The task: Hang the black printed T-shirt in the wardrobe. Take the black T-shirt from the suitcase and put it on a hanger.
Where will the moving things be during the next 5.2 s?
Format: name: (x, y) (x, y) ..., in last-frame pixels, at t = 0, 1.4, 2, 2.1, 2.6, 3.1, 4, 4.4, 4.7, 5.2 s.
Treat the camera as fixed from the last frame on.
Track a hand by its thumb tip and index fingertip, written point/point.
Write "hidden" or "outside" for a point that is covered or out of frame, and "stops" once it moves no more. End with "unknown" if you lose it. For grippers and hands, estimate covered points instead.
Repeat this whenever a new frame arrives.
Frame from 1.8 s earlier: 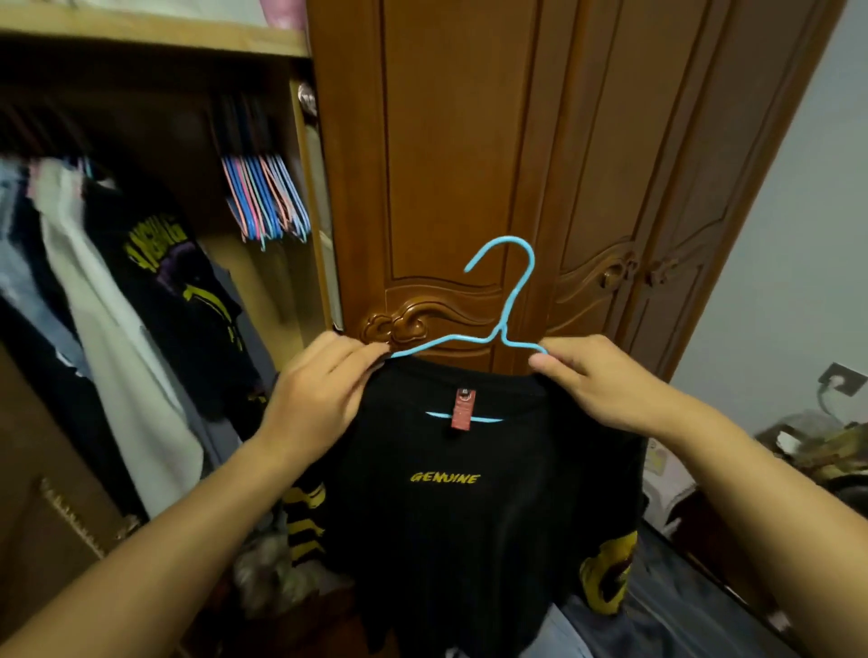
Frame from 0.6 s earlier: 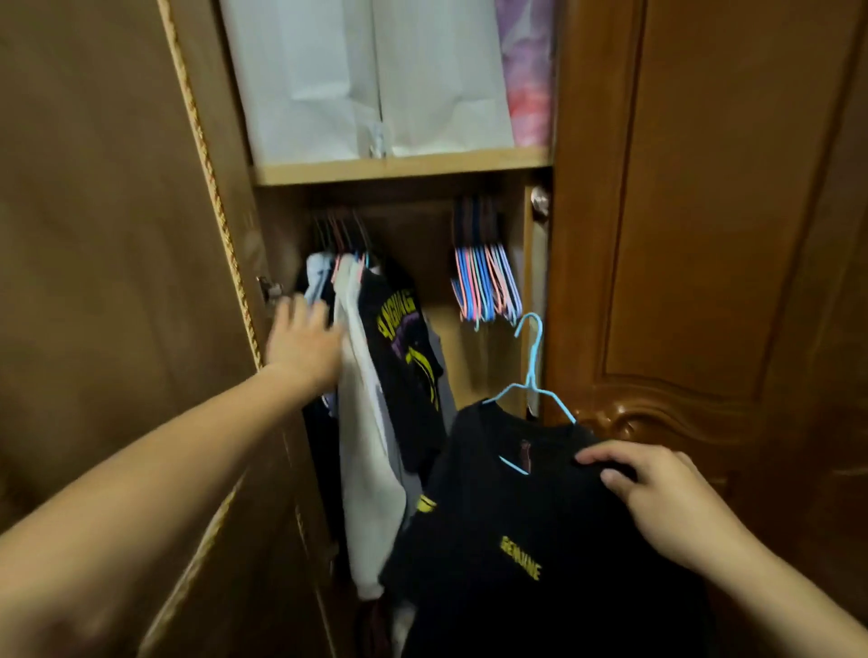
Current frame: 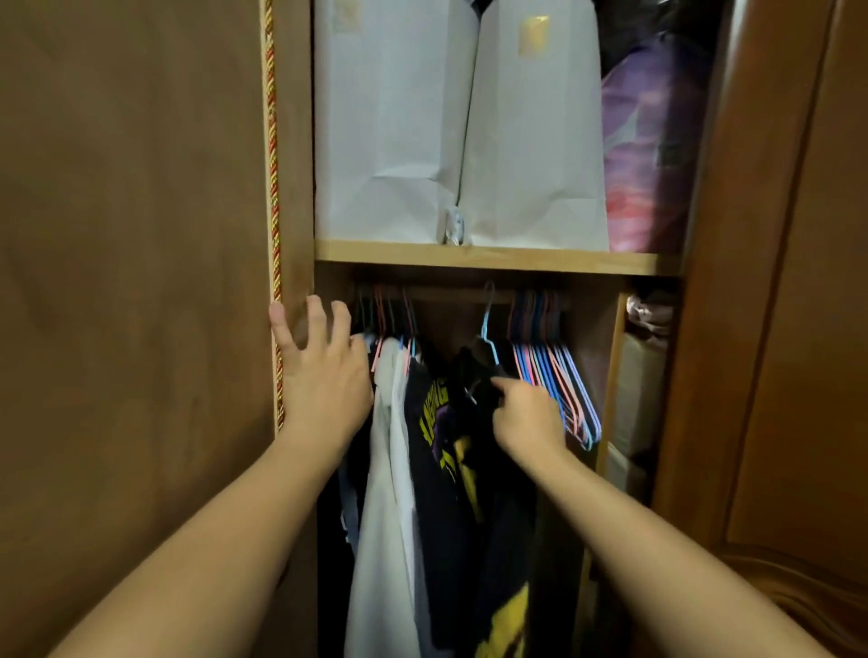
black T-shirt with yellow print: (499, 516) (458, 483) (458, 483) (458, 483) (458, 483) hidden hidden hidden hidden hidden
light blue hanger: (487, 339) (421, 344) (421, 344) (421, 344) hidden hidden hidden hidden hidden hidden
pink hanger: hidden hidden (494, 362) (492, 383) outside hidden hidden hidden hidden hidden
left hand: (354, 370)/(343, 353) (342, 372)/(322, 381) (372, 386)/(361, 380) (416, 413)/(410, 411) outside unknown
right hand: (509, 409)/(488, 385) (540, 414)/(533, 394) (507, 404)/(506, 380) (517, 442)/(516, 414) outside unknown

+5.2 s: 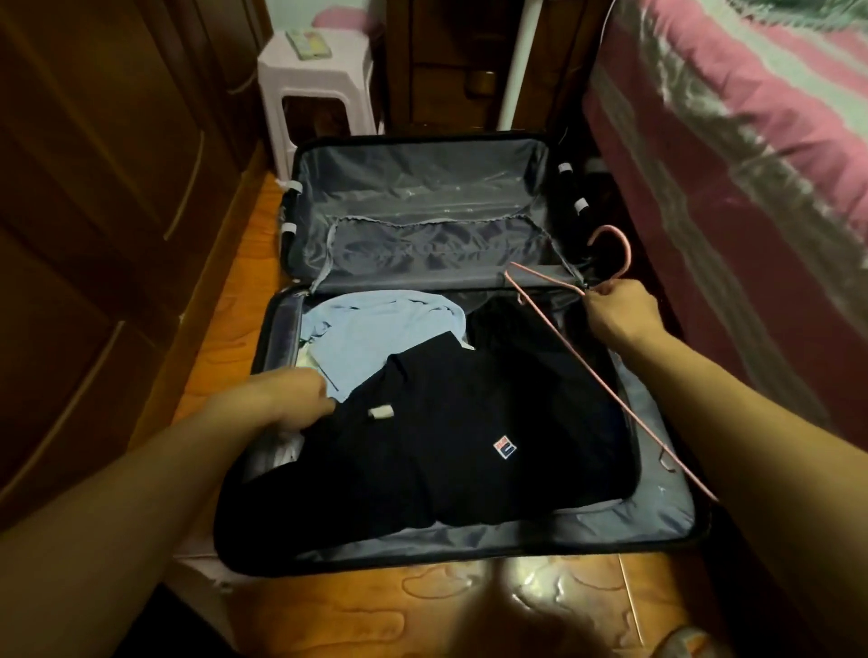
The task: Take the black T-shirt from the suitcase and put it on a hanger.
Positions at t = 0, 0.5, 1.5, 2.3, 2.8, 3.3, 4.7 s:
pink hanger: (594, 346) (529, 331) (450, 388) (548, 321) (526, 288) (575, 156) (572, 117)
black T-shirt with small logo: (434, 448) (448, 447) (450, 448) (454, 421) (452, 427) (476, 316) (484, 290)
left hand: (333, 404)/(322, 409) (378, 396)/(368, 401) (357, 383)/(385, 371) (320, 356)/(340, 309) (348, 370)/(343, 311) (486, 98)/(535, 71) (507, 149)/(527, 126)
right hand: (590, 297)/(586, 312) (501, 289)/(480, 263) (425, 415)/(393, 392) (512, 314)/(500, 294) (501, 227)/(516, 236) (567, 85)/(567, 98) (552, 66)/(547, 82)

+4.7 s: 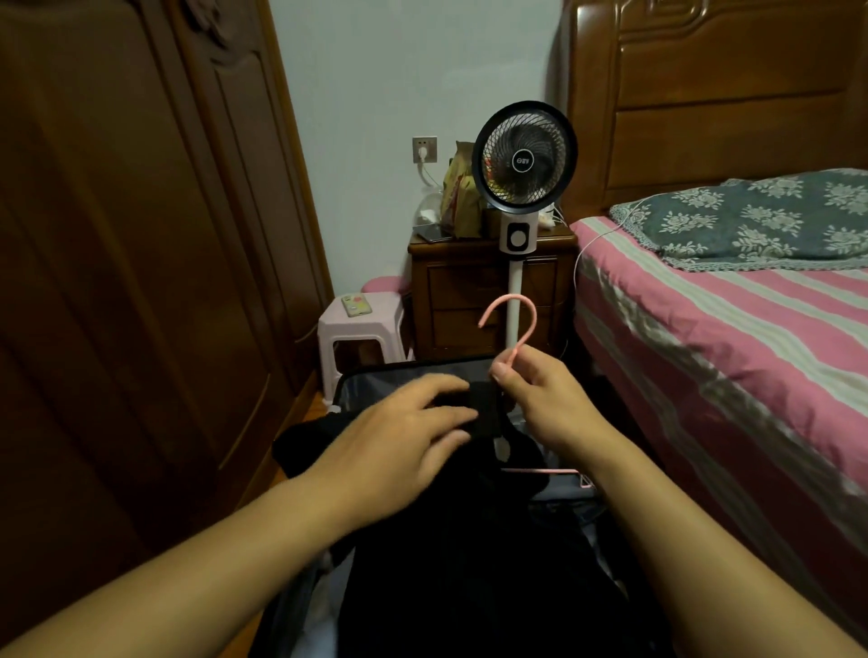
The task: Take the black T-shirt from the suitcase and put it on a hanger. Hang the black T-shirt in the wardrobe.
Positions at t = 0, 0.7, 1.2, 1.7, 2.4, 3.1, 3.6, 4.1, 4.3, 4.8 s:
pink hanger: (513, 393) (519, 402) (407, 383) (345, 415) (376, 385) (430, 176) hidden hidden hidden hidden
black T-shirt with small logo: (454, 543) (439, 558) (402, 581) (398, 571) (426, 547) (453, 409) outside hidden hidden hidden
left hand: (458, 430)/(475, 408) (420, 402)/(416, 385) (357, 375)/(361, 381) (301, 410)/(307, 402) (343, 378)/(346, 366) (367, 210)/(372, 222) unknown
right hand: (493, 362)/(489, 375) (494, 360)/(493, 370) (490, 466)/(479, 468) (540, 498)/(520, 484) (504, 398)/(517, 410) (516, 214)/(507, 214) outside unknown

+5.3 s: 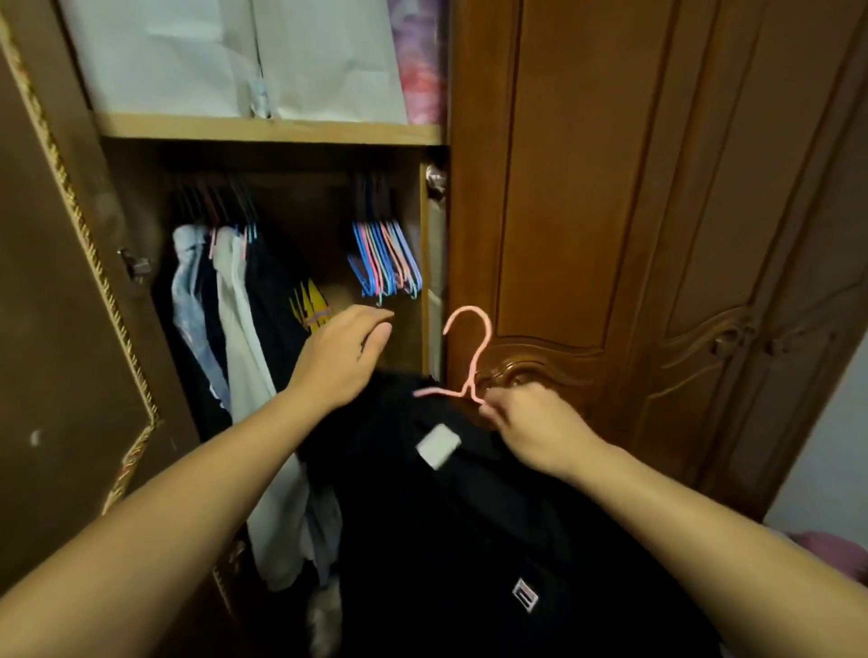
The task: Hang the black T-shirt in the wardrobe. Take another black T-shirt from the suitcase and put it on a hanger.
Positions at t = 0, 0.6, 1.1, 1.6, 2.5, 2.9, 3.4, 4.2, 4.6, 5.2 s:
pink hanger: (468, 391) (396, 320) (341, 233) (296, 199) (247, 210) (247, 210) hidden hidden hidden hidden
black T-shirt with small logo: (475, 543) (401, 420) (344, 294) (303, 263) (258, 270) (258, 270) (258, 270) hidden hidden hidden
blue hanger: hidden hidden hidden hidden (346, 239) (342, 240) (318, 238) outside outside outside
left hand: (384, 322)/(391, 316) (378, 318)/(372, 331) (206, 210)/(183, 138) (225, 199)/(197, 118) (249, 189)/(202, 119) (239, 198)/(200, 117) (248, 205)/(202, 120) outside outside outside
right hand: (485, 396)/(498, 409) (463, 385)/(447, 371) (377, 284)/(372, 262) (320, 232)/(320, 222) (371, 277)/(365, 254) (355, 246)/(357, 244) (331, 268)/(334, 258) outside outside outside

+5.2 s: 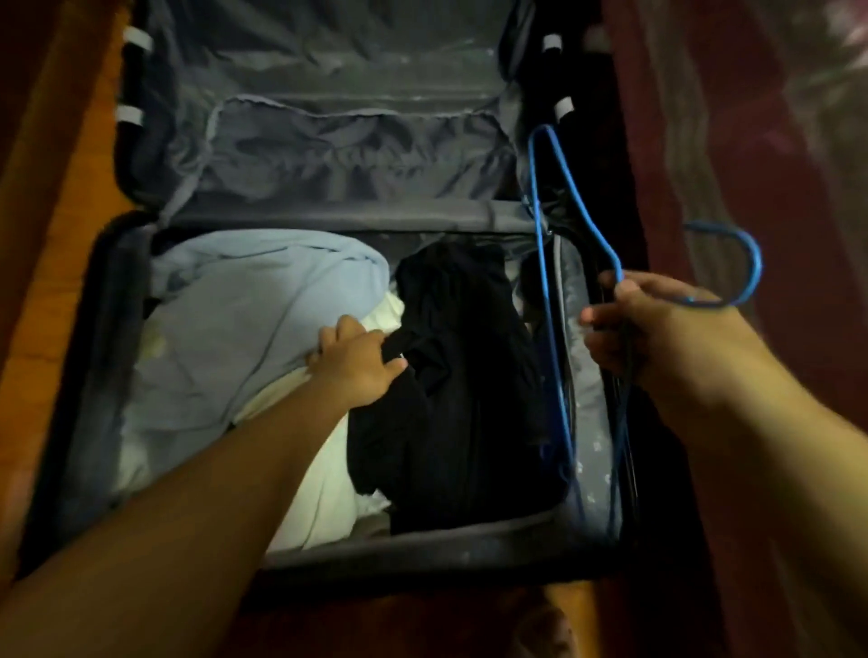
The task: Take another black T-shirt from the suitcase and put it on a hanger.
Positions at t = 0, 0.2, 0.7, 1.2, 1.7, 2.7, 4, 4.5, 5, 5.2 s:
blue hanger: (590, 319) (595, 317) (574, 333) (539, 382) (544, 333) (622, 358) (472, 320) (526, 227) (543, 312) (472, 287)
plain black T-shirt: (454, 387) (453, 386) (356, 385) (361, 383) (346, 390) (383, 417) (405, 395) (423, 395) (428, 392) (432, 386)
left hand: (403, 358)/(383, 340) (391, 341)/(383, 347) (159, 394)/(128, 398) (252, 436)/(281, 398) (169, 330)/(129, 293) (371, 370)/(356, 344) (266, 404)/(303, 405) (115, 322)/(162, 353) (216, 345)/(244, 259) (214, 363)/(227, 267)
right hand: (616, 274)/(599, 275) (609, 251)/(585, 262) (584, 240)/(566, 242) (525, 289)/(508, 265) (510, 303)/(486, 304) (589, 309)/(563, 302) (443, 346)/(426, 278) (503, 200)/(478, 169) (512, 242)/(496, 221) (499, 235)/(494, 255)

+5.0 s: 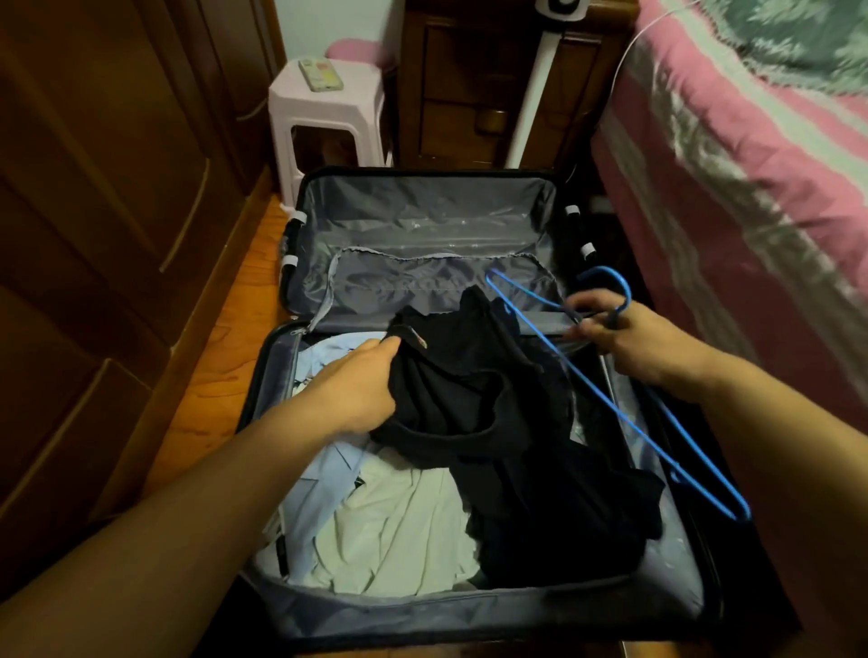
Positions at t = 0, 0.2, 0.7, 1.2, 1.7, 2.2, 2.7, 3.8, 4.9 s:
blue hanger: (610, 366) (567, 345) (555, 362) (595, 329) (572, 329) (538, 334) (527, 359) (458, 355) (411, 270)
plain black T-shirt: (515, 448) (517, 447) (533, 460) (521, 440) (491, 431) (489, 441) (509, 451) (505, 431) (480, 416)
left hand: (379, 397)/(395, 342) (371, 413)/(376, 350) (488, 409)/(521, 358) (371, 326)/(391, 279) (342, 340)/(323, 346) (372, 336)/(385, 339) (424, 338)/(439, 324) (391, 335)/(395, 327) (345, 296)/(360, 294)
right hand: (582, 325)/(568, 314) (578, 317)/(575, 329) (519, 334)/(525, 336) (599, 280)/(598, 284) (588, 274)/(587, 275) (549, 280)/(548, 281) (506, 311)/(508, 317) (590, 336)/(576, 324) (465, 400)/(432, 354)

